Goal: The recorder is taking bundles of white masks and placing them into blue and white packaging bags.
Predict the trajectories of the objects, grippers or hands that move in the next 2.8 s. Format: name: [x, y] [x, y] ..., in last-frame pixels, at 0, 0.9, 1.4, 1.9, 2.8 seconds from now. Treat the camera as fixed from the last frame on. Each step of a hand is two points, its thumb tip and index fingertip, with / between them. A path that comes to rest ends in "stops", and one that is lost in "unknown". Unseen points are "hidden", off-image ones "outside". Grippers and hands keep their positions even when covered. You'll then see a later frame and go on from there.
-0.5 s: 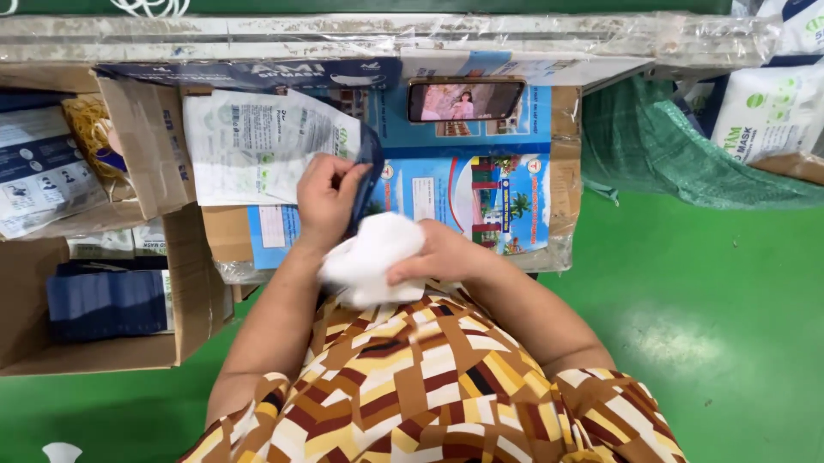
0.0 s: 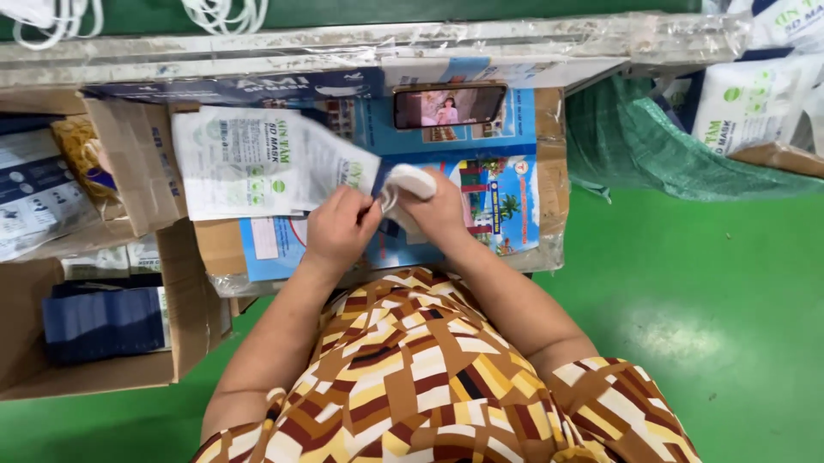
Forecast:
blue and white packaging bag: [345, 174] [355, 220] [379, 232] hidden hidden
bundle of white masks: [225, 12] [225, 12] [225, 12] [308, 101] [404, 205]
left hand: [375, 200]/[366, 203] [339, 176]/[335, 181] [366, 197]/[362, 186] unknown
right hand: [397, 192]/[400, 179] [385, 232]/[374, 207] [422, 210]/[420, 200] [511, 169]/[506, 151] [399, 222]/[404, 174]

